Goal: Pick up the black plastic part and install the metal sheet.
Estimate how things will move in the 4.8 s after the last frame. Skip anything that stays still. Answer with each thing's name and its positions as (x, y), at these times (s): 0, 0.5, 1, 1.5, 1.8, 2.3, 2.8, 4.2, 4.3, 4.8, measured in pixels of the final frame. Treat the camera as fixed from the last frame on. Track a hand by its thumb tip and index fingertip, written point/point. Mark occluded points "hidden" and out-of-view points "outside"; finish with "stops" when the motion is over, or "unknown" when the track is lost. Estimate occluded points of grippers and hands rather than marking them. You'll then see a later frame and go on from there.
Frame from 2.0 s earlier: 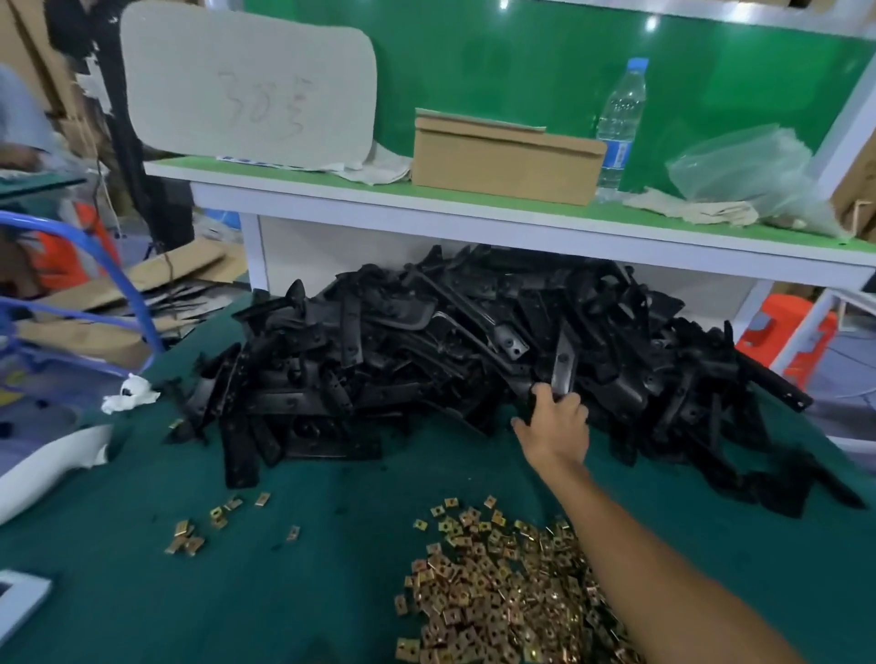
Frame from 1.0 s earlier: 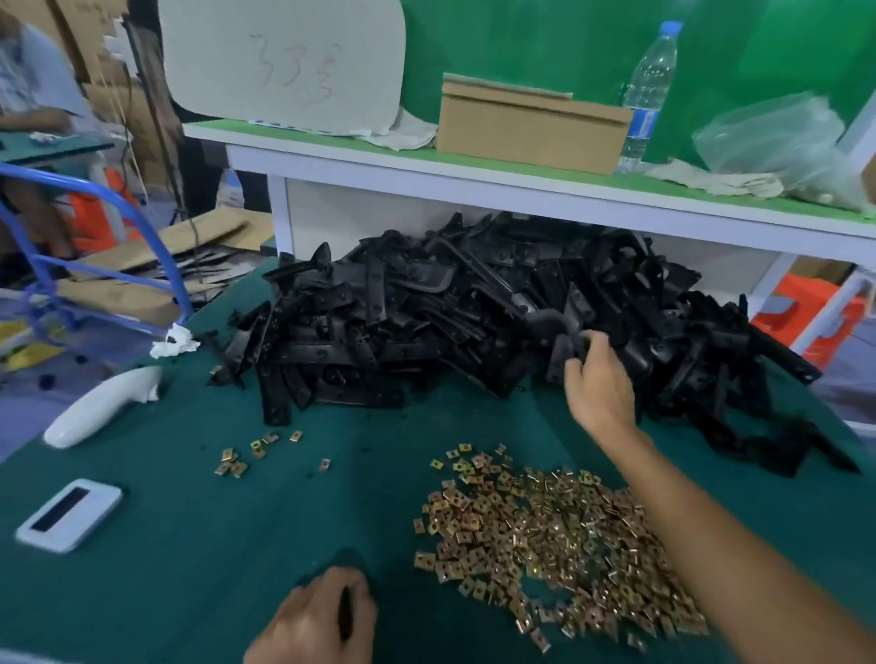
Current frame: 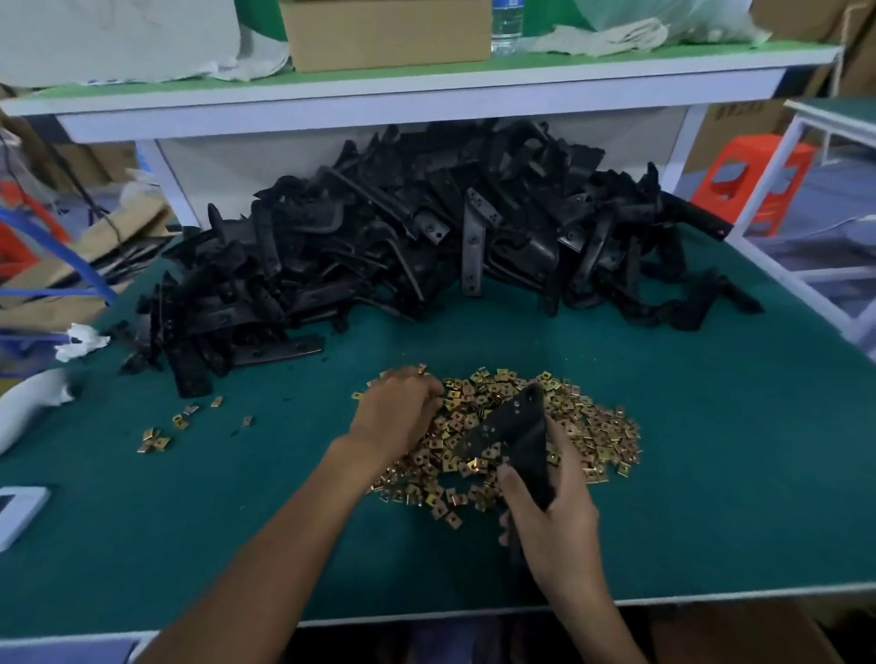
black plastic angled part: (523, 438) (513, 441) (498, 433) (494, 437) (491, 437) (489, 439) (487, 441) (496, 432) (495, 433) (490, 436)
small brass metal clip: hidden hidden (424, 380) (431, 402) (436, 419) (440, 427) (442, 437) (448, 430) (448, 429) hidden
left hand: (438, 391)/(442, 390) (432, 398)/(430, 406) (419, 380)/(427, 375) (421, 397)/(436, 397) (430, 412)/(439, 398) (434, 424)/(445, 416) (440, 435)/(447, 432) (402, 366)/(406, 382) (396, 363)/(405, 376) (447, 390)/(463, 384)
right hand: (501, 466)/(544, 413) (492, 467)/(528, 414) (477, 457)/(512, 406) (475, 459)/(512, 410) (476, 464)/(505, 405) (473, 464)/(502, 407) (472, 468)/(492, 409) (474, 456)/(511, 402) (475, 457)/(510, 404) (471, 466)/(500, 404)

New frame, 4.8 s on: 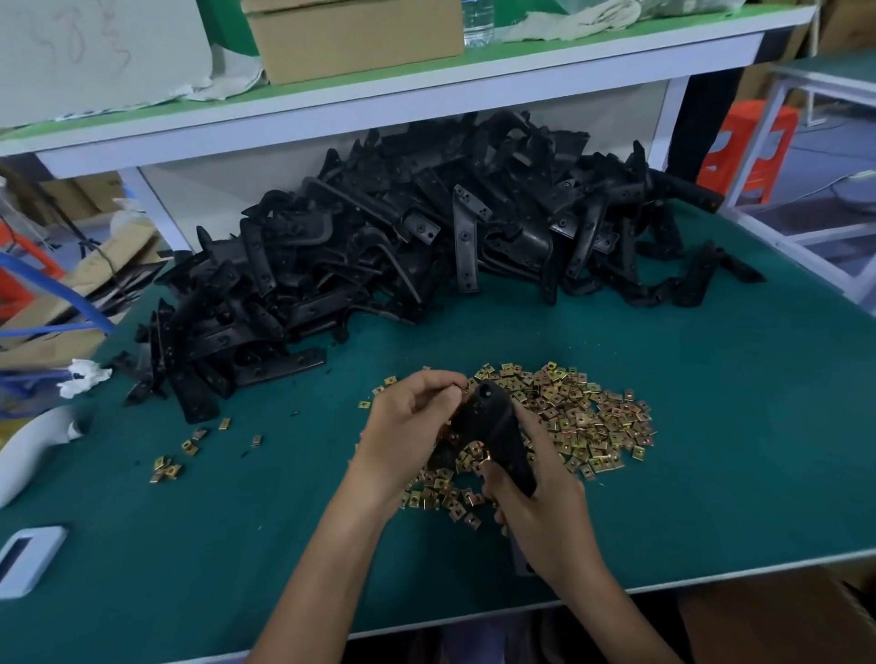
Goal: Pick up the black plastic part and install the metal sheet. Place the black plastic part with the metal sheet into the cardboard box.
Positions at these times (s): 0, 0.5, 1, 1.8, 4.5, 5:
black plastic angled part: (501, 434) (499, 435) (508, 436) (528, 430) hidden hidden
black plastic angled part: hidden hidden hidden hidden (396, 261) (449, 347)
small brass metal clip: (463, 389) (472, 397) (476, 405) (509, 394) hidden hidden
left hand: (454, 392)/(469, 384) (466, 398)/(477, 391) (498, 421)/(493, 386) (510, 430)/(491, 382) (419, 307)/(418, 325) (455, 429)/(464, 437)
right hand: (485, 465)/(508, 400) (485, 466)/(508, 402) (489, 464)/(508, 401) (505, 449)/(537, 396) unknown

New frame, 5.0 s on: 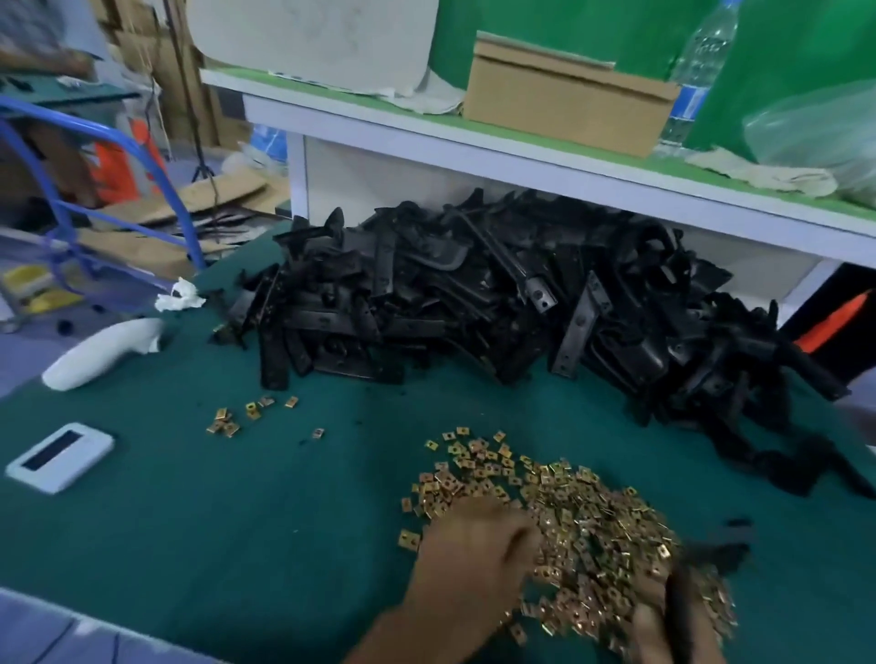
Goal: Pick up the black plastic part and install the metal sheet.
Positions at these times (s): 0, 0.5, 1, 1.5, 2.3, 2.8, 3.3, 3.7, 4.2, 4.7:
black plastic angled part: (550, 431) (587, 580) (592, 592) (529, 609) (525, 611) (529, 612) (528, 599) stops
small brass metal clip: hidden hidden (516, 432) (524, 519) (517, 567) (508, 589) (513, 572) (511, 569) hidden hidden
small brass metal clip: hidden hidden hidden hidden hidden hidden hidden (522, 475) (561, 547) (553, 554)
left hand: (546, 530)/(539, 536) (462, 418)/(467, 421) (511, 440)/(523, 422) (507, 515)/(531, 520) (503, 564)/(525, 554) (514, 599)/(525, 573) (504, 474)/(503, 479) (525, 461)/(522, 471) (552, 536)/(566, 533) (545, 546)/(556, 549)

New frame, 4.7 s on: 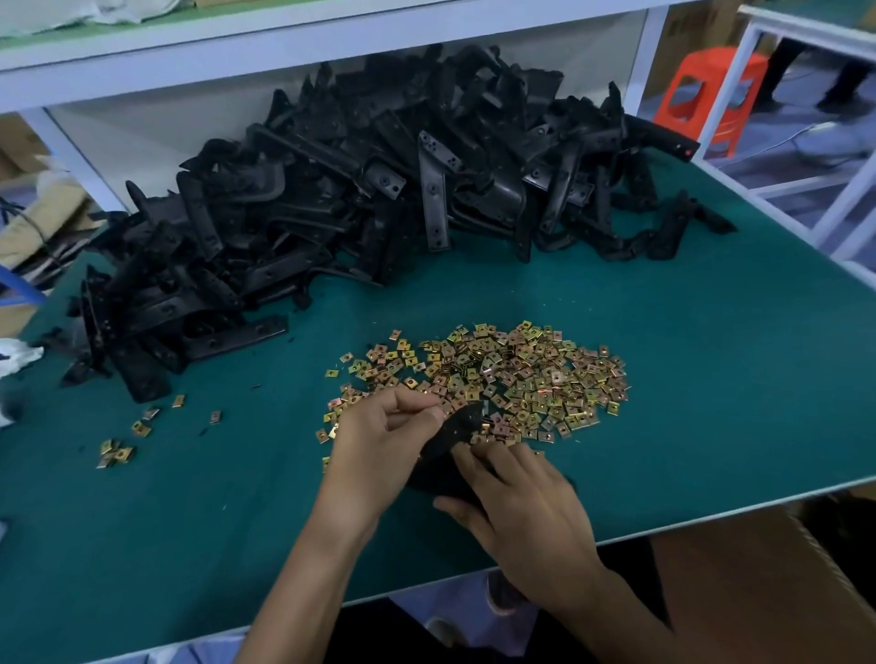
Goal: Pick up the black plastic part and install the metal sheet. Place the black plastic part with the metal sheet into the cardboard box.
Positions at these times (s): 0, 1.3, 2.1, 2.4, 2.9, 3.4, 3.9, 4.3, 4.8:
black plastic angled part: (442, 460) (489, 434) outside hidden hidden hidden hidden hidden hidden
black plastic angled part: hidden hidden hidden hidden (368, 242) (370, 248) (559, 381) (515, 417) (516, 411)
small brass metal clip: (445, 411) (498, 396) hidden hidden hidden hidden hidden hidden hidden
left hand: (438, 408)/(443, 406) (473, 433)/(456, 402) (733, 577)/(774, 565) (565, 460)/(582, 453) (364, 297)/(350, 274) (358, 280)/(351, 275) (539, 522)/(517, 455) (388, 321)/(383, 325) (410, 319)/(415, 314)
right hand: (440, 498)/(457, 448) (485, 482)/(499, 417) outside (740, 487)/(734, 466) (510, 455)/(502, 461) (509, 450)/(505, 464) (529, 408)/(531, 399) (500, 443)/(530, 394) (499, 444)/(528, 396)

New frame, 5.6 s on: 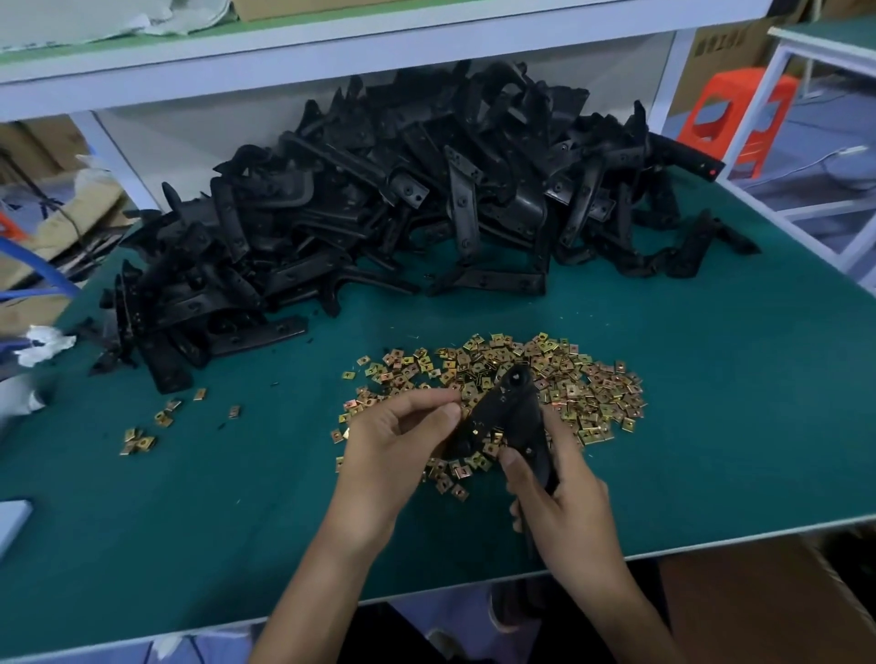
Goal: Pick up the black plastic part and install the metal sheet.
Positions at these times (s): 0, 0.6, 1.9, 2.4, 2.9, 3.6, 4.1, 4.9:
small brass metal clip: (461, 405) (467, 416) (477, 419) (473, 421) (473, 423) (471, 423) stops
small brass metal clip: hidden hidden hidden (449, 364) (479, 371) (486, 376) (481, 371) (481, 382)
left hand: (455, 407)/(460, 391) (462, 414)/(466, 402) (423, 378)/(426, 383) (439, 372)/(447, 362) (465, 377)/(493, 355) (478, 377)/(493, 359) (475, 373)/(481, 348) (475, 383)/(483, 361)
right hand: (506, 450)/(534, 405) (501, 453)/(515, 400) (513, 452)/(553, 407) (506, 451)/(524, 397) (508, 453)/(528, 400) (506, 453)/(521, 403) (505, 455)/(516, 401) (501, 459)/(511, 402)

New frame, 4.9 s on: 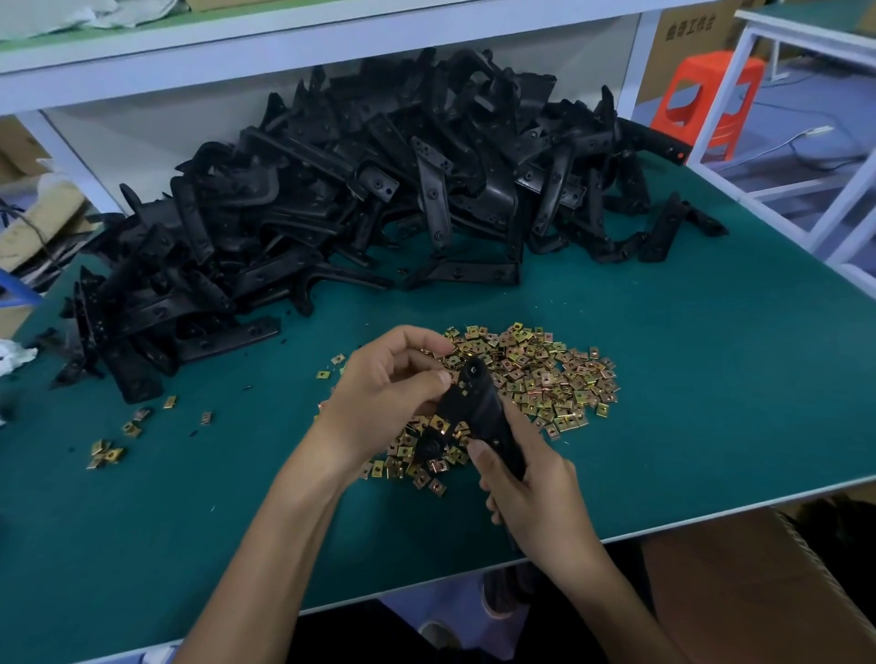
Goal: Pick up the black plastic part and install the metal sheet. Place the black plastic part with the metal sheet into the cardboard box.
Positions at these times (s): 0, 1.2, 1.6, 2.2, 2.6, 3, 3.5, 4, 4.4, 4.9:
black plastic angled part: (486, 413) (510, 408) (595, 451) outside hidden hidden hidden hidden hidden hidden
black plastic angled part: (246, 185) (246, 185) (246, 185) (246, 185) (246, 185) (246, 185) (246, 185) (292, 246) (343, 314) (437, 439)
small brass metal clip: (439, 423) (469, 394) (557, 402) hidden hidden hidden hidden hidden hidden hidden
small brass metal clip: (452, 375) (506, 368) (608, 399) hidden hidden hidden hidden hidden hidden hidden
left hand: (445, 377)/(452, 354) (484, 416)/(468, 390) (570, 434)/(573, 412) (789, 590)/(842, 540) (595, 466)/(611, 450) unknown
right hand: (474, 452)/(483, 394) (490, 438)/(505, 404) (565, 491)/(591, 435) outside (720, 497)/(711, 478) unknown

